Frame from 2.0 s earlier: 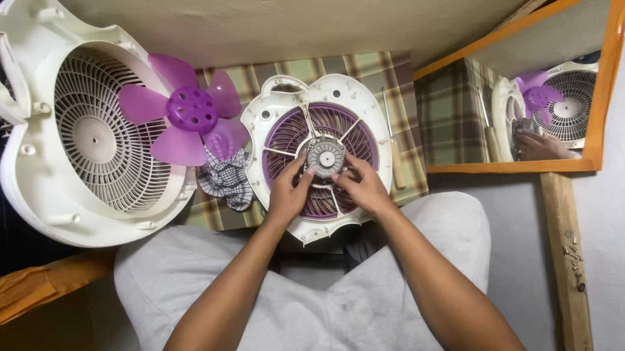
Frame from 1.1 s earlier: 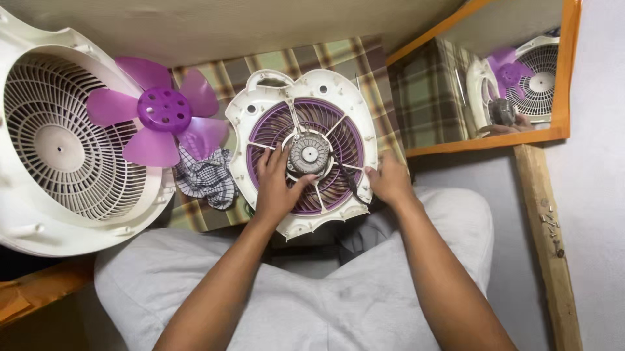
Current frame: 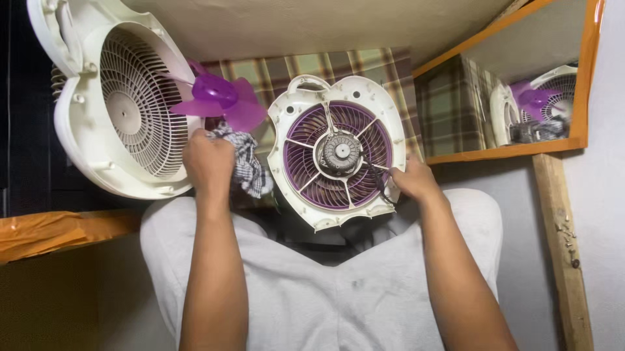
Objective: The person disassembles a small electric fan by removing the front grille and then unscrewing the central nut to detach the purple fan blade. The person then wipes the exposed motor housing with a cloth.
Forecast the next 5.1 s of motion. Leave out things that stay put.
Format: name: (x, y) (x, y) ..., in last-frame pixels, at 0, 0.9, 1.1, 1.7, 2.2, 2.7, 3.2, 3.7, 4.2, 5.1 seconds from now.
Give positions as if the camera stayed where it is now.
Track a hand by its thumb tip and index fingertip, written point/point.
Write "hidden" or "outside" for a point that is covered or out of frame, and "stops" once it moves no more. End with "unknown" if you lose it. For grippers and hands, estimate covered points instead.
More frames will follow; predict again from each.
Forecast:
checkered cloth: (244, 159) (338, 159) (357, 153) (348, 186) (319, 194) (321, 191) (309, 164) (304, 155) (367, 170) (368, 188)
white fan housing with purple grille and motor: (338, 152) (340, 156) (340, 156) (344, 150) stops
purple fan blade: (215, 94) (227, 107) stops
left hand: (216, 144)/(211, 138) (324, 161)/(332, 148) (336, 175)/(332, 149) (307, 178)/(284, 148) (306, 180)/(278, 146) (301, 176)/(277, 140) (301, 168)/(280, 146) (297, 164)/(281, 148) (317, 173)/(280, 143) (322, 192)/(274, 140)
right hand: (391, 168)/(399, 155) (339, 184)/(342, 137) (352, 168)/(362, 132) (350, 204)/(349, 170) (334, 204)/(324, 188) (329, 206)/(326, 185) (318, 183)/(316, 151) (311, 182)/(312, 162) (374, 183)/(370, 165) (371, 195)/(375, 187)

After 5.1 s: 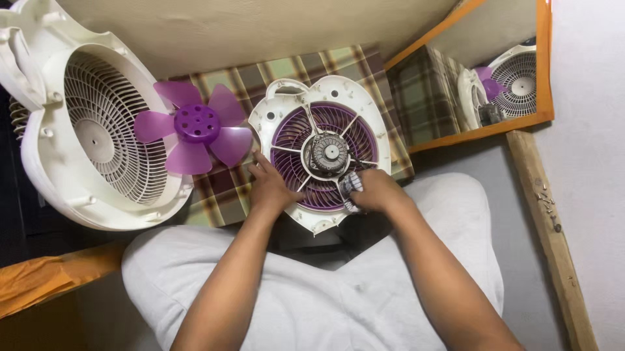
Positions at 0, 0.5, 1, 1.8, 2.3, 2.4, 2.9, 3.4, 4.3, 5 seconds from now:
checkered cloth: (351, 188) (311, 193) (336, 198) (360, 153) (371, 153) (365, 150) (370, 153) (332, 122) (306, 123) (387, 105)
left hand: (306, 197)/(250, 151) (303, 195)/(250, 150) (304, 192)/(254, 148) (301, 189)/(262, 144) (301, 189)/(263, 144) (301, 189)/(263, 144) (301, 192)/(264, 145) (298, 193)/(265, 146) (296, 193)/(277, 147) (289, 187)/(266, 144)
right hand: (354, 195)/(357, 186) (320, 208)/(315, 184) (340, 206)/(338, 193) (360, 163)/(370, 153) (375, 158)/(381, 145) (366, 159)/(374, 142) (376, 162)/(376, 144) (347, 136)/(335, 112) (319, 127)/(307, 107) (400, 100)/(381, 91)

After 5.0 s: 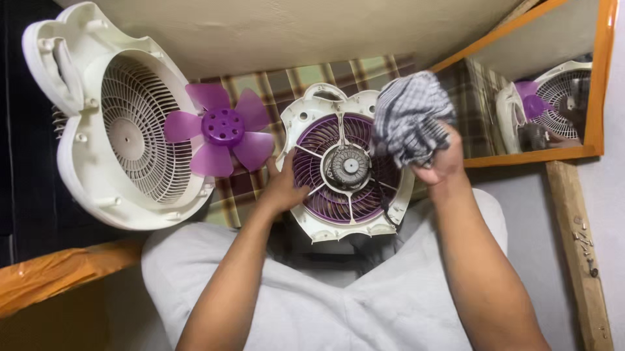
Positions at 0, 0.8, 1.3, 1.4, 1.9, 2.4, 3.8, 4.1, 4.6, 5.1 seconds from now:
checkered cloth: (412, 119) (304, 212) (300, 218) (301, 219) (300, 222) (299, 223) (309, 193) (327, 179) (324, 178) (314, 180)
white fan housing with purple grille and motor: (346, 167) (350, 177) (349, 181) (350, 181) (349, 180) (348, 178) (347, 168) (346, 173) (347, 180) (347, 180)
left hand: (306, 192)/(287, 147) (280, 204)/(293, 203) (287, 203)/(301, 202) (288, 204)/(302, 202) (290, 203)/(302, 206) (287, 199)/(296, 199) (275, 194)/(297, 191) (275, 188)/(281, 180) (325, 192)/(320, 174) (332, 203)/(314, 176)
right hand: (426, 115)/(408, 104) (316, 230)/(303, 201) (312, 252)/(301, 216) (310, 251)/(301, 214) (312, 250)/(311, 224) (313, 242)/(306, 222) (316, 202)/(314, 195) (343, 185)/(335, 170) (337, 185)/(339, 177) (325, 178)/(327, 168)

